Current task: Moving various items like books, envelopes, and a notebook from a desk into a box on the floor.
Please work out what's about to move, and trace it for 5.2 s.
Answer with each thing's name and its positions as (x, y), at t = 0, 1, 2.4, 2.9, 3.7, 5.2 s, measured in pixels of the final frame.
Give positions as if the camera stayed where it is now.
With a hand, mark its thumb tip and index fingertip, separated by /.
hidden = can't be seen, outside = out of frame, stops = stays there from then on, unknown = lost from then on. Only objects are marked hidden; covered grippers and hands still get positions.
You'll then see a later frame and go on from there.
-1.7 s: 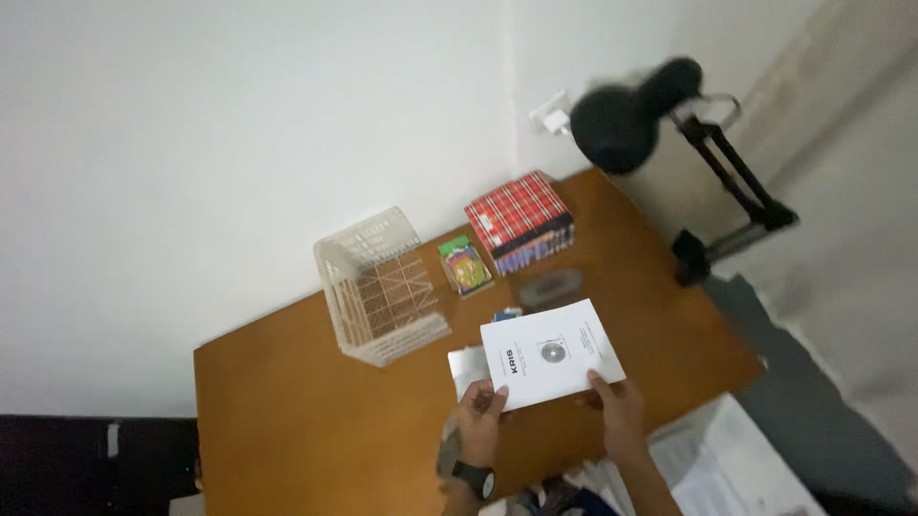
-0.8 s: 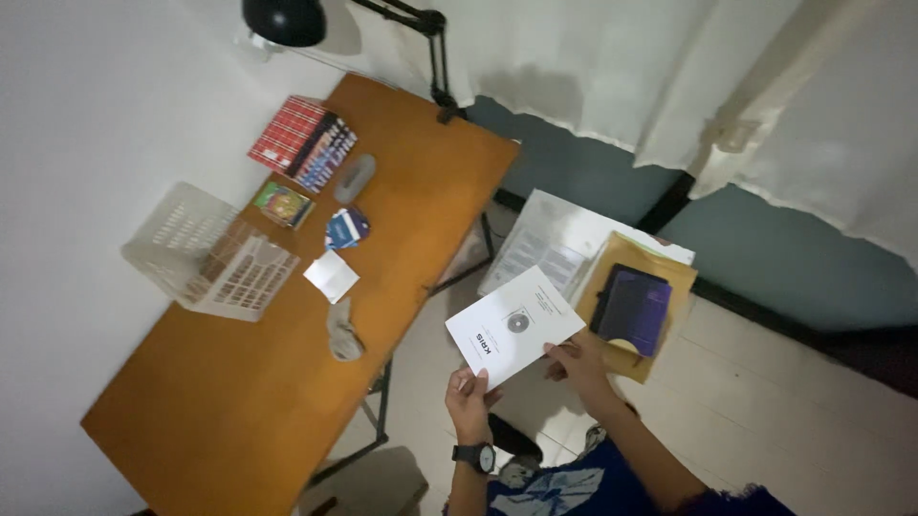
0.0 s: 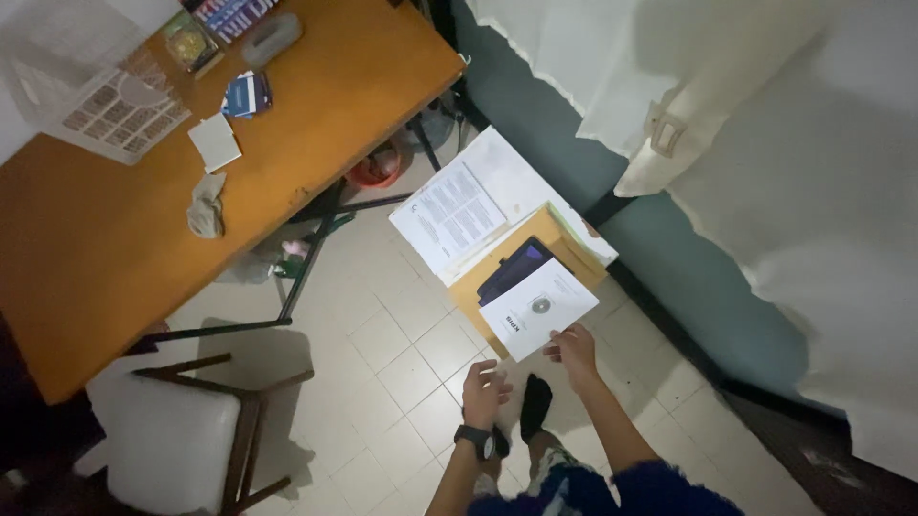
white instruction booklet: (539, 308) (529, 279) stops
left hand: (501, 375)/(495, 363) (477, 393)/(476, 386) (209, 283)/(215, 278) (174, 143)/(179, 138) (150, 26)/(153, 20) (172, 2)/outside
right hand: (552, 330)/(553, 331) (533, 355)/(532, 351) (262, 249)/(269, 246) (222, 107)/(231, 109) (202, 11)/(214, 12) outside

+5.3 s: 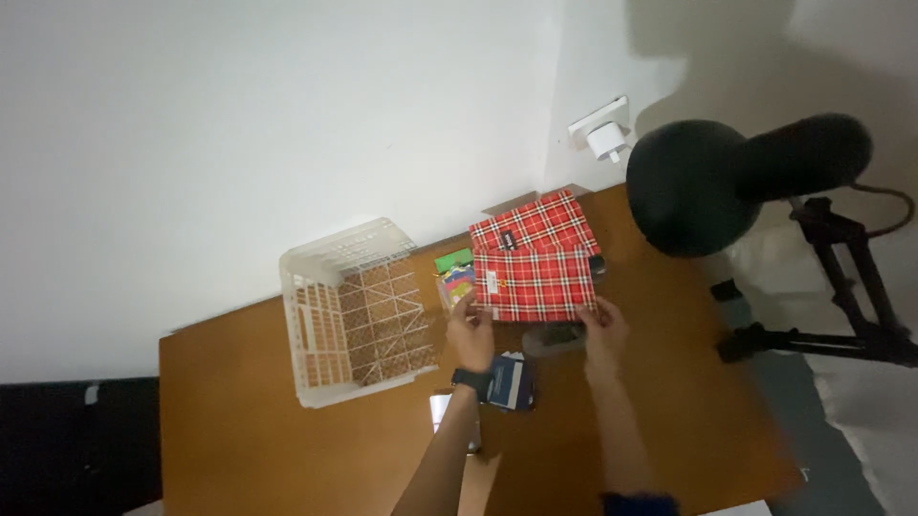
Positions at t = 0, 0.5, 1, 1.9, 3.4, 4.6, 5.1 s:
red plaid notebook with white label: (534, 284) (538, 412) outside outside outside stops
left hand: (487, 308)/(476, 291) (476, 447)/(465, 438) outside outside outside (504, 513)/(510, 497) (511, 296)/(500, 286)
right hand: (582, 303)/(594, 298) (598, 462)/(606, 453) outside outside outside (573, 506)/(569, 494) (567, 293)/(571, 278)

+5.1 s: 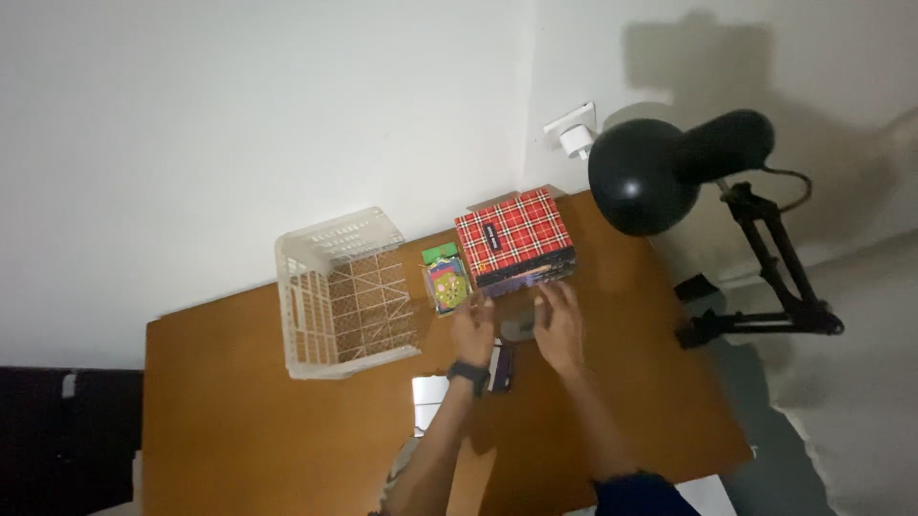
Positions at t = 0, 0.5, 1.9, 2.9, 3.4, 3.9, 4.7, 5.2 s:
red plaid notebook with black label: (515, 234) (515, 234) (514, 424) outside outside outside outside outside
left hand: (488, 302)/(478, 293) (487, 269)/(477, 268) (454, 464)/(445, 459) outside outside outside outside outside
right hand: (540, 299)/(544, 285) (518, 278)/(524, 253) (571, 457)/(571, 449) outside outside outside outside outside

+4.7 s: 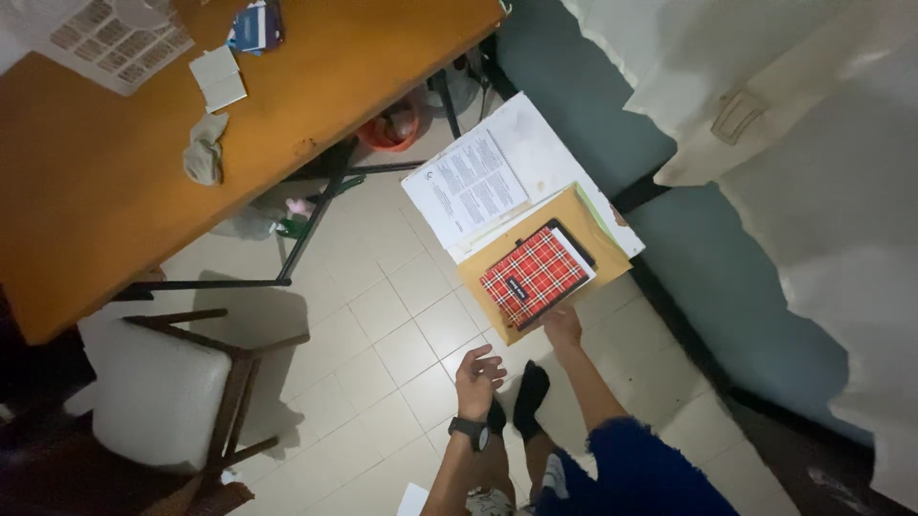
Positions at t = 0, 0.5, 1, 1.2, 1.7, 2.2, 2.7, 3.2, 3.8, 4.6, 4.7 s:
left hand: (491, 366)/(490, 348) (442, 384)/(443, 371) (313, 369)/(318, 355) (248, 341)/(255, 331) (216, 246)/(223, 235) (183, 139)/(187, 131) (167, 38)/(177, 33) outside outside outside outside
right hand: (540, 313)/(552, 302) (499, 368)/(495, 358) (379, 355)/(359, 339) (316, 335)/(300, 315) (274, 212)/(281, 209) (222, 91)/(233, 90) (226, 21)/(240, 24) outside outside outside outside

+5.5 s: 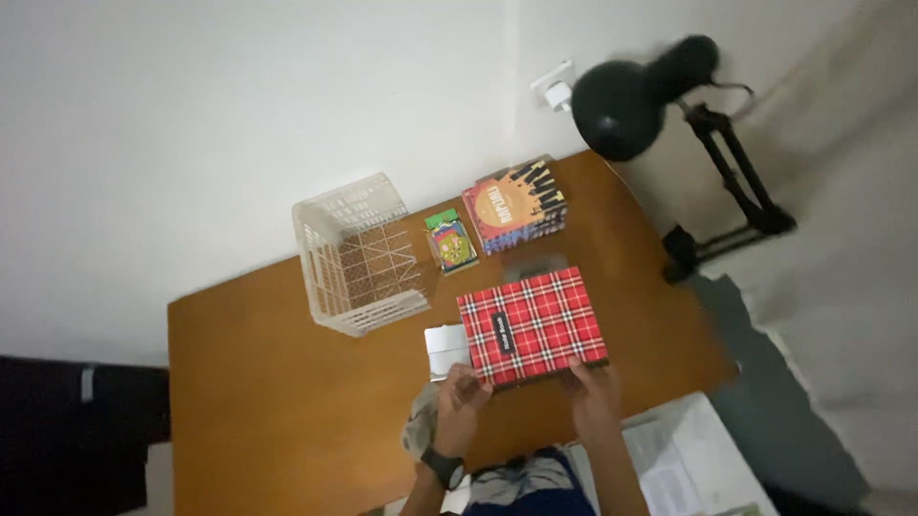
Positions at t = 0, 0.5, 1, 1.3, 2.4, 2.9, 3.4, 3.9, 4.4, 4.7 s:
red plaid notebook with black label: (532, 328) outside outside outside outside outside stops
left hand: (488, 386)/(475, 382) outside outside outside outside outside outside outside (492, 477)/(494, 464) (514, 342)/(512, 330)
right hand: (575, 358)/(577, 345) outside outside outside outside outside outside outside (568, 467)/(566, 453) (565, 326)/(566, 321)

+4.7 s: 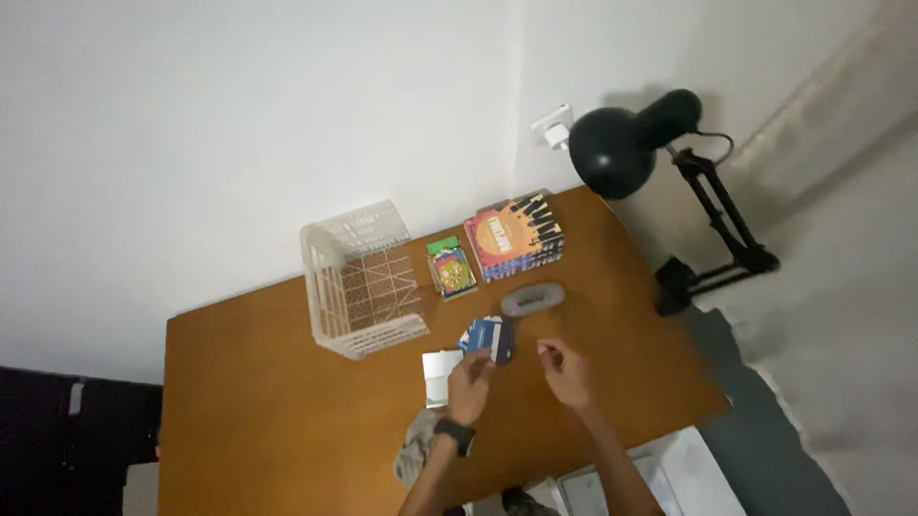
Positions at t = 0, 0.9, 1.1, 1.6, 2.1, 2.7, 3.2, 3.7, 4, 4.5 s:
orange Rapijali book: (514, 231) (509, 230) (508, 231) (517, 247) (521, 340) outside outside outside outside outside
left hand: (490, 364)/(489, 353) (490, 268)/(482, 265) (484, 263)/(477, 264) (477, 274)/(472, 281) (466, 369)/(455, 358) outside outside outside outside outside
right hand: (539, 349)/(540, 344) (540, 235)/(556, 229) (543, 233)/(554, 231) (557, 248)/(561, 251) (569, 365)/(568, 350) outside outside outside outside outside

